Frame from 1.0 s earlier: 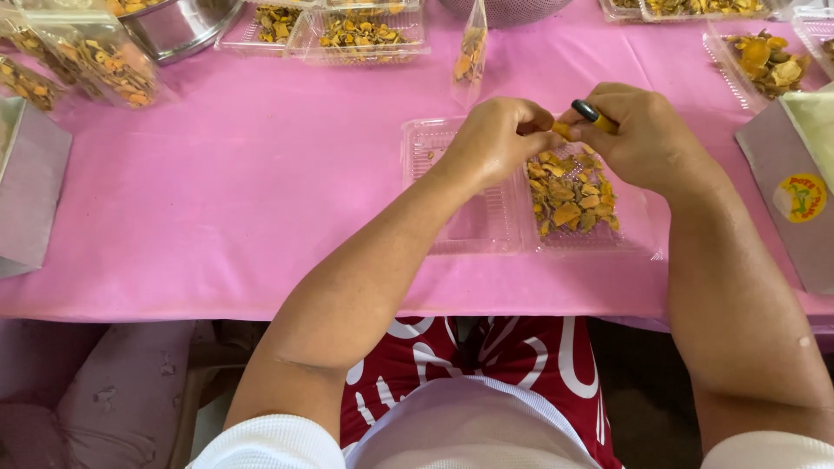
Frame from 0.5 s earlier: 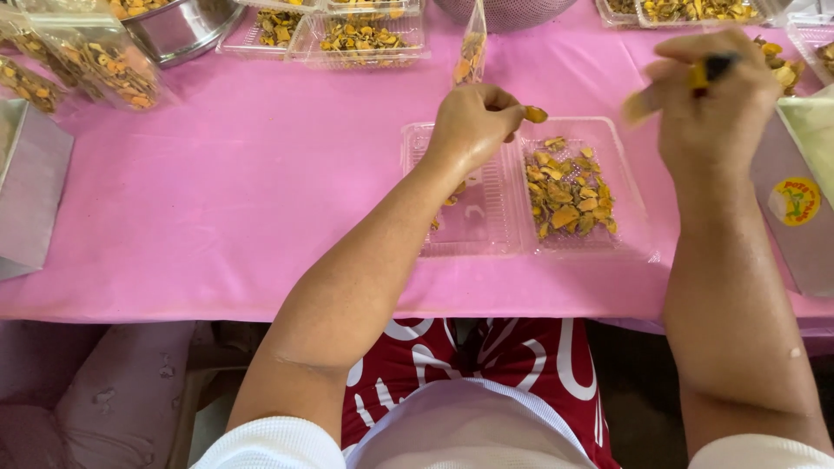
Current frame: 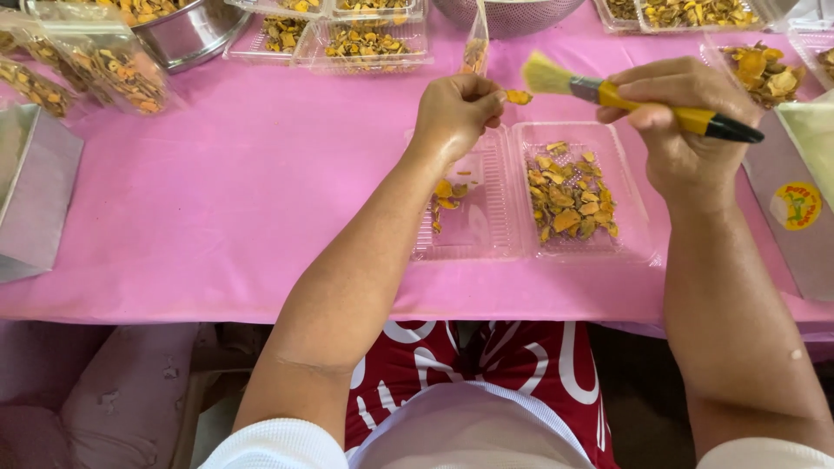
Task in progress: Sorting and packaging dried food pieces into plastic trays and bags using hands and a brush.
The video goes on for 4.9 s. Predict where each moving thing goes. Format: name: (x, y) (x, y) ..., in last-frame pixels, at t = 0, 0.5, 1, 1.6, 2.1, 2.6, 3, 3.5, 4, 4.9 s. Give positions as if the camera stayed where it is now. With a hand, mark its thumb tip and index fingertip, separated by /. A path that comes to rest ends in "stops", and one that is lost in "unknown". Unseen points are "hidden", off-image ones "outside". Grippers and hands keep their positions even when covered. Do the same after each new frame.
yellow-handled brush: (639, 99) (653, 95) (641, 136) (623, 151) (622, 147) (691, 103) (648, 98) (697, 36) (634, 109) (623, 132)
dried yellow slice: (517, 96) (547, 117) (492, 160) (465, 201) stops
dried yellow slice: hidden hidden hidden hidden (557, 140) (520, 107) (518, 93) (529, 103) (538, 106) (470, 186)
left hand: (505, 95)/(506, 102) (534, 105)/(534, 103) (485, 159)/(481, 157) (497, 109)/(501, 125) (561, 147)/(561, 149) (513, 109)/(522, 120) (510, 105)/(512, 118) (530, 102)/(524, 102) (539, 113)/(519, 114) (518, 113)/(523, 122)
right hand: (622, 116)/(615, 101) (699, 34)/(667, 79) (594, 124)/(579, 117) (571, 143)/(569, 148) (571, 130)/(567, 129) (770, 92)/(686, 80) (675, 99)/(641, 99) (741, 32)/(722, 36) (642, 71)/(625, 97) (580, 134)/(577, 138)

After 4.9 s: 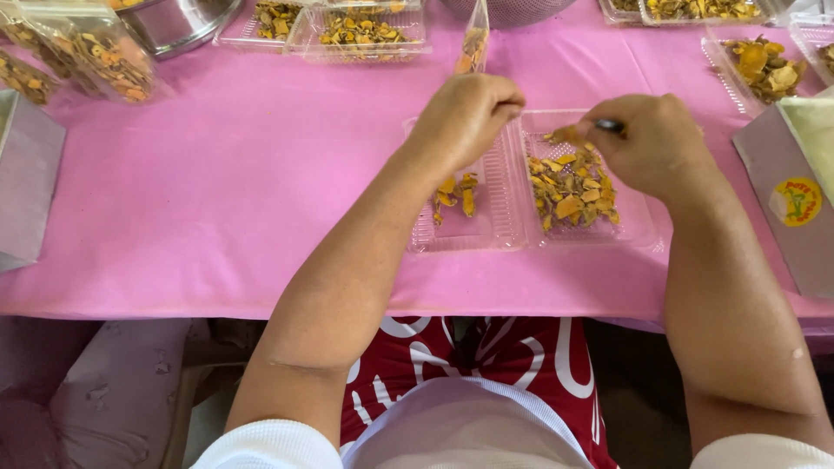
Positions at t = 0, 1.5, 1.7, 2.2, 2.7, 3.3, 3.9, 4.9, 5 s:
yellow-handled brush: (625, 129) (597, 107) (609, 76) (633, 102) (688, 89) (634, 156) (644, 166) (669, 86) (621, 116)
dried yellow slice: (567, 134) (566, 106) (578, 90) (524, 86) (519, 96) (453, 184) stops
left hand: (519, 108)/(525, 118) (558, 113)/(560, 108) (553, 94)/(555, 82) (513, 88)/(525, 90) (515, 102)/(506, 109) (474, 112)/(464, 131) (508, 105)/(522, 108) (516, 101)/(523, 113) (517, 102)/(521, 108)
right hand: (582, 130)/(579, 134) (576, 108)/(573, 95) (594, 92)/(582, 93) (624, 113)/(610, 107) (646, 82)/(639, 78) (584, 157)/(581, 158) (592, 163)/(590, 166) (683, 104)/(661, 87) (614, 135)/(609, 124)

